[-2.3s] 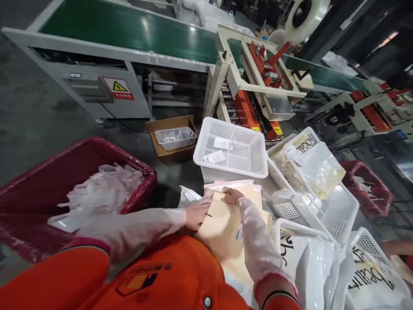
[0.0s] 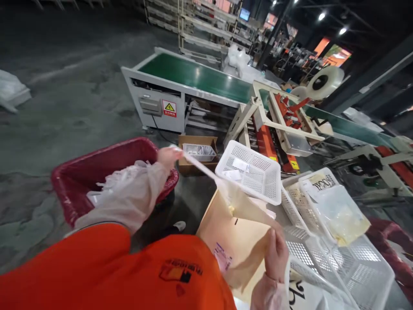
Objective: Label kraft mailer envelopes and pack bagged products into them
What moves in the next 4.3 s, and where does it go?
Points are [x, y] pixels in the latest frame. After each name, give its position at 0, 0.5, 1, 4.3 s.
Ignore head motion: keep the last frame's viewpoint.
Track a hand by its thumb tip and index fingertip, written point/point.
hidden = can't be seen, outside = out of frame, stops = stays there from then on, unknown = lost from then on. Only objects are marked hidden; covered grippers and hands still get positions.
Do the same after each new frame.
kraft mailer envelope: [237, 241] [242, 243] [242, 249] [244, 164]
right hand: [270, 229]/[265, 232] [282, 242]/[277, 251] [297, 273]/[293, 267] [235, 256]/[240, 253]

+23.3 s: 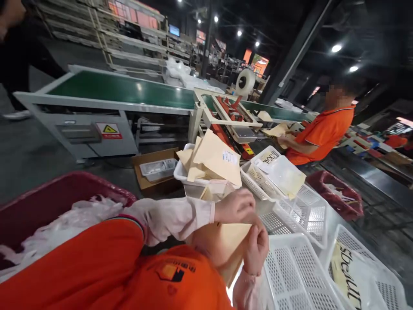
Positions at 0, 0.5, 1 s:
kraft mailer envelope: [223, 241] [216, 233] [217, 229]
left hand: [252, 200]/[248, 204] [201, 196]/[195, 187] unknown
right hand: [254, 226]/[251, 229] [255, 226]/[253, 241] [260, 230]/[258, 224]

